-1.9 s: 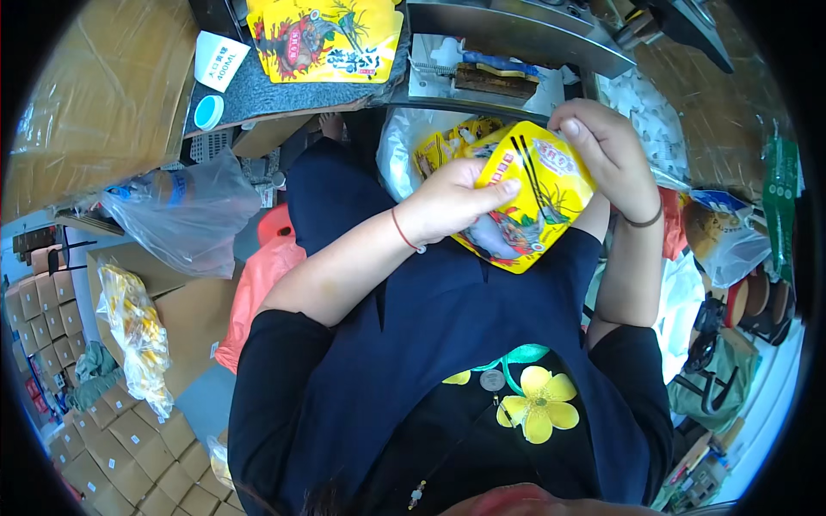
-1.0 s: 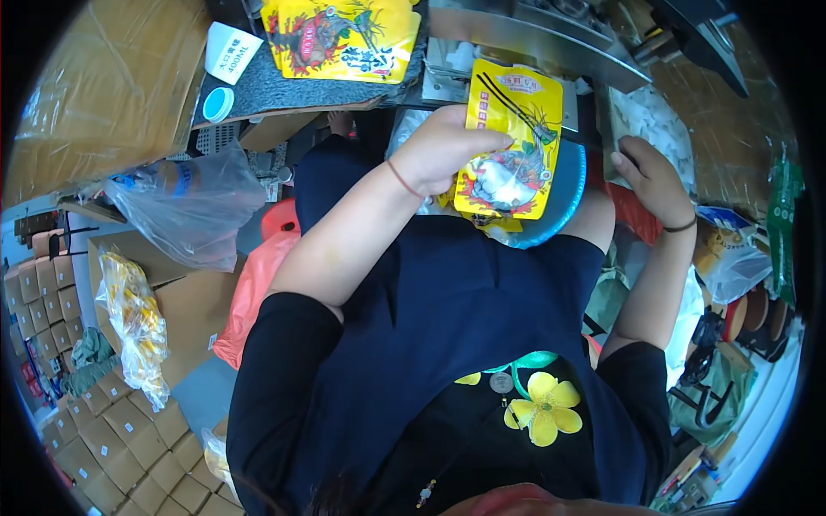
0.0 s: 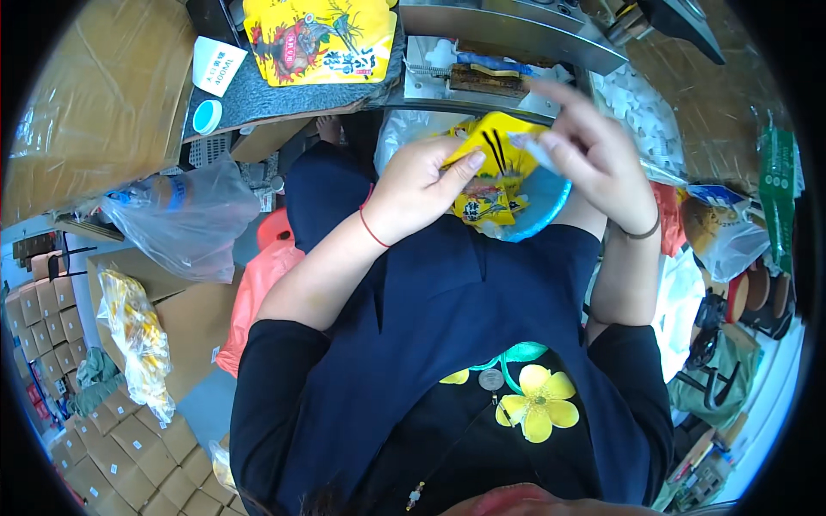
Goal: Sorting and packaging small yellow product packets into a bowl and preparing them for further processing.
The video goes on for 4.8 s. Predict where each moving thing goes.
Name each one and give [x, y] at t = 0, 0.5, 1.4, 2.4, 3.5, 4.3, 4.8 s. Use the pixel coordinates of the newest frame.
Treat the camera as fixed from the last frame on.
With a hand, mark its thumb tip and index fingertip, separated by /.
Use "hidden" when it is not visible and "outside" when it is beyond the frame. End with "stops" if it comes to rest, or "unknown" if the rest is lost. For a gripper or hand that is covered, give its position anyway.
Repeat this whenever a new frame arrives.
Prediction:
yellow printed pouch: [497, 148] [518, 159] [505, 171] [526, 161] hidden hidden hidden
yellow printed pouch: [321, 43] [321, 43] [321, 43] [470, 131] [545, 194] [544, 210] [508, 169]
white plastic spout: [533, 148] [589, 153] [517, 94] hidden hidden hidden hidden
white plastic spout: hidden hidden hidden [538, 98] [576, 138] [584, 153] [529, 96]
left hand: [479, 157]/[479, 159] [500, 167]/[502, 170] [503, 173]/[510, 160] [453, 145]/[447, 136] [533, 189]/[536, 191] [535, 197]/[543, 202] [504, 172]/[511, 159]
right hand: [549, 139]/[538, 126] [597, 137]/[583, 133] [621, 111]/[620, 88] [559, 103]/[549, 93] [586, 131]/[581, 134] [592, 145]/[590, 147] [624, 115]/[626, 95]

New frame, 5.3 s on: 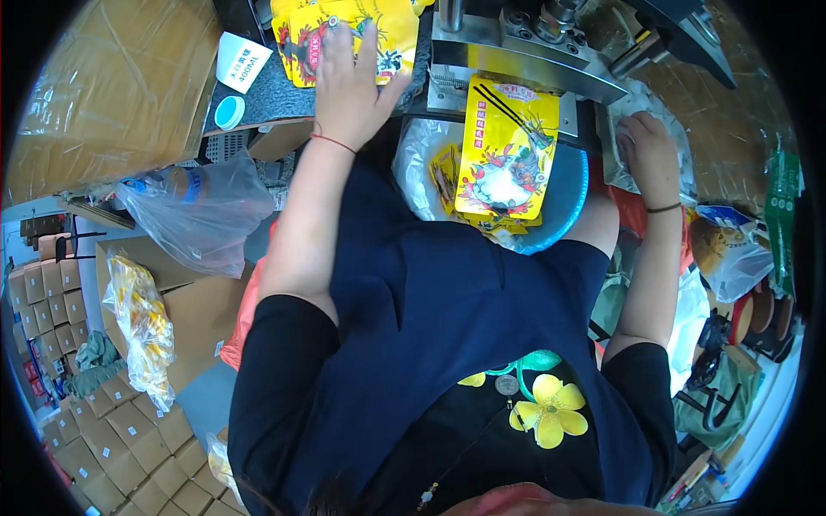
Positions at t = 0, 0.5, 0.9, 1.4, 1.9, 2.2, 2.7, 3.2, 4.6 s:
yellow printed pouch: [351, 43] [496, 151] [539, 196] [515, 158] [508, 151] [508, 151] hidden hidden hidden
yellow printed pouch: hidden [361, 58] [361, 58] [361, 58] [388, 94] [443, 149] [528, 207] [508, 152] hidden
yellow printed pouch: hidden hidden hidden hidden [356, 47] [356, 47] [356, 47] [347, 43] [509, 149]
white plastic spout: hidden [552, 121] [576, 137] [526, 81] hidden hidden hidden hidden hidden
white plastic spout: hidden hidden hidden hidden [643, 136] [563, 144] [557, 140] hidden hidden
left hand: [401, 71]/[373, 31] [480, 169]/[469, 166] [529, 202]/[533, 198] [511, 167]/[519, 154] [397, 117]/[402, 84] [447, 155]/[440, 148] [527, 215]/[536, 204] [410, 77]/[380, 39] [431, 68]/[399, 52]
right hand: [626, 139]/[623, 122] [567, 128]/[560, 115] [598, 136]/[591, 127] [629, 144]/[623, 120] [638, 139]/[644, 122] [569, 144]/[557, 132] [604, 124]/[601, 104] [633, 129]/[635, 119] [591, 171]/[592, 153]

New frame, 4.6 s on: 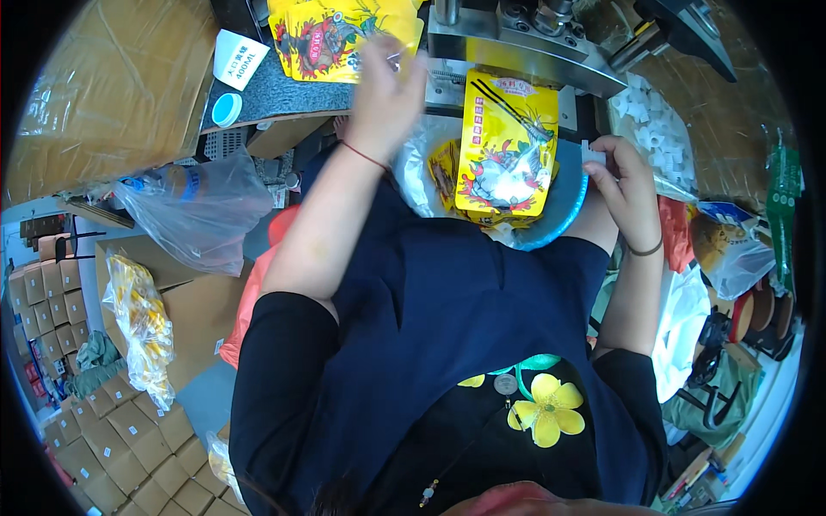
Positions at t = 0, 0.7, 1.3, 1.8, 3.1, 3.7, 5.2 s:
yellow printed pouch: [346, 41] [346, 41] [505, 146] [510, 147] hidden hidden hidden
yellow printed pouch: hidden hidden [346, 43] [427, 96] [540, 211] [507, 148] hidden
yellow printed pouch: hidden hidden hidden [349, 38] [349, 38] [349, 38] [520, 180]
white plastic spout: [592, 156] [546, 118] hidden hidden hidden hidden hidden
white plastic spout: hidden hidden hidden [656, 138] [583, 151] hidden hidden
left hand: [430, 62]/[398, 47] [503, 160]/[512, 165] [491, 116]/[482, 103] [398, 112]/[403, 111] [533, 204]/[538, 203] [430, 66]/[405, 58] [522, 186]/[530, 172]
right hand: [592, 166]/[592, 149] [562, 120]/[555, 113] [634, 146]/[631, 122] [652, 147]/[651, 122] [584, 153]/[580, 147] [632, 134]/[627, 118] [641, 130]/[636, 109]

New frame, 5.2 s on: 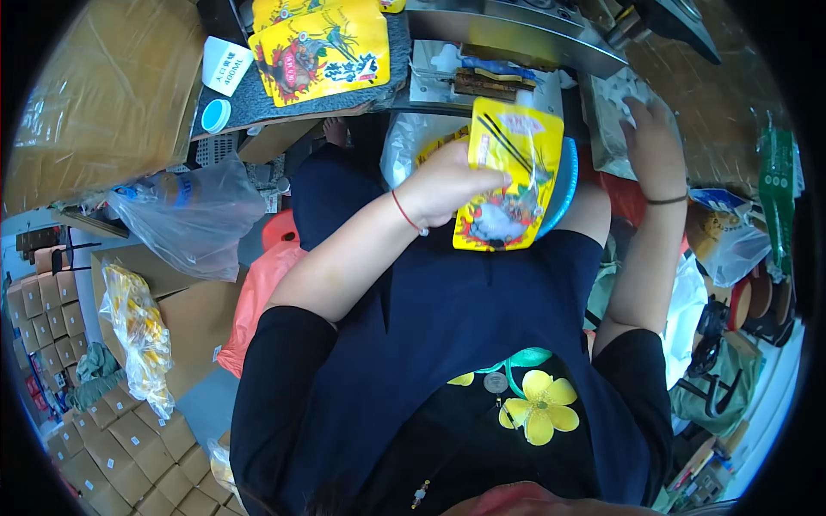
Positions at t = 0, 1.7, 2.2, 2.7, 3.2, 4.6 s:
yellow printed pouch: [323, 57] [537, 210] [515, 177] [495, 139] [495, 139] hidden
yellow printed pouch: hidden [343, 52] [343, 52] [330, 57] [490, 143] [500, 150]
white plastic spout: hidden [558, 137] [534, 104] hidden hidden hidden
white plastic spout: hidden hidden hidden [636, 120] [529, 104] hidden
left hand: [511, 181]/[520, 167] [537, 200]/[542, 197] [512, 174]/[520, 163] [386, 91]/[369, 53] [477, 159]/[472, 156] [423, 95]/[412, 94]
right hand: [630, 123]/[626, 102] [578, 137]/[572, 137] [632, 125]/[629, 102] [641, 126]/[639, 113] [540, 113]/[539, 97] [613, 131]/[615, 109]

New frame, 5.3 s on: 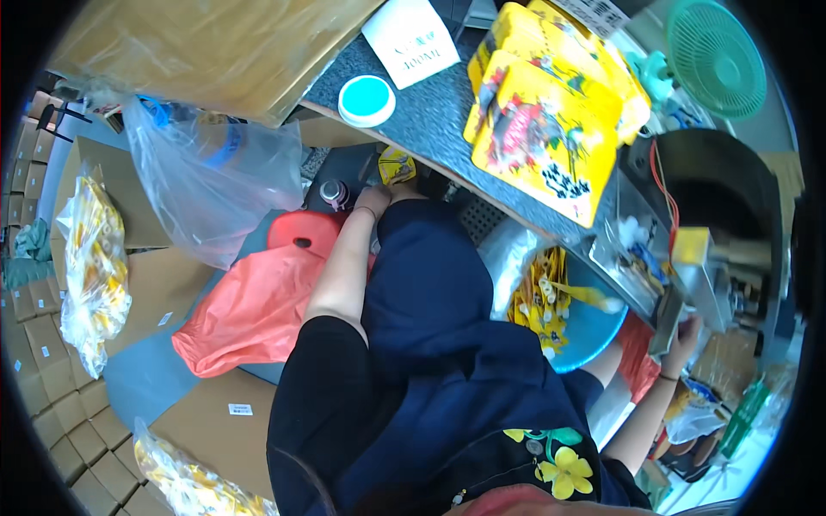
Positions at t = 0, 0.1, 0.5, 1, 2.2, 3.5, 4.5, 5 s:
yellow printed pouch: [396, 165] [396, 165] [404, 196] [423, 268] [609, 386] [651, 351] hidden hidden
yellow printed pouch: [545, 142] [545, 142] [545, 142] [545, 142] [545, 142] [604, 310] [607, 311] hidden
yellow printed pouch: hidden hidden hidden hidden hidden [628, 216] [560, 224] [621, 347]
white plastic spout: hidden hidden hidden hidden hidden hidden [692, 326] [660, 329]
left hand: [392, 192]/[385, 193] [391, 192]/[387, 189] [398, 177]/[398, 168] [399, 271]/[384, 228] [609, 380]/[603, 376] [595, 326]/[589, 313] [551, 229]/[571, 206] [615, 352]/[602, 343]
right hand: [677, 322]/[685, 316] [677, 322]/[686, 315] [674, 331]/[682, 323] [672, 313]/[682, 306] [661, 346]/[657, 336] [669, 335]/[669, 322] [689, 330]/[695, 318] [667, 335]/[663, 322]

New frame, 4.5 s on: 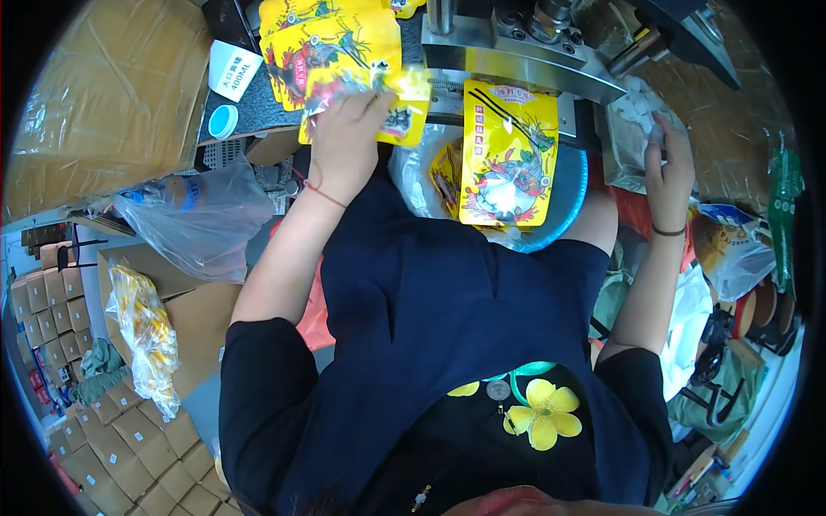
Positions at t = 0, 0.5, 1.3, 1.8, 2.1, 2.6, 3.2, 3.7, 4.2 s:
yellow printed pouch: [368, 106] [521, 179] [505, 153] hidden hidden hidden hidden hidden hidden
yellow printed pouch: [336, 49] [336, 49] [352, 75] [510, 161] [532, 207] [503, 151] hidden hidden hidden
yellow printed pouch: hidden hidden hidden [338, 65] [338, 65] [337, 64] [514, 162] [508, 147] [506, 150]
yellow printed pouch: hidden hidden hidden hidden hidden hidden [338, 62] [338, 62] [372, 98]
white plastic spout: [653, 129] [542, 129] hidden hidden hidden hidden hidden hidden hidden
white plastic spout: hidden hidden hidden [531, 111] [564, 136] hidden hidden hidden hidden
left hand: [381, 114]/[383, 86] [513, 187]/[509, 188] [387, 97]/[373, 57] [502, 176]/[492, 175] [531, 207]/[540, 197] [407, 78]/[382, 56] [499, 175]/[492, 171] [507, 152]/[516, 139] [380, 115]/[386, 96]
right hand: [651, 136]/[652, 118] [554, 130]/[546, 121] [647, 136]/[651, 122] [551, 121]/[549, 107] [603, 130]/[595, 110] [629, 129]/[631, 112] [558, 125]/[552, 113] [635, 144]/[631, 127] [627, 143]/[627, 128]

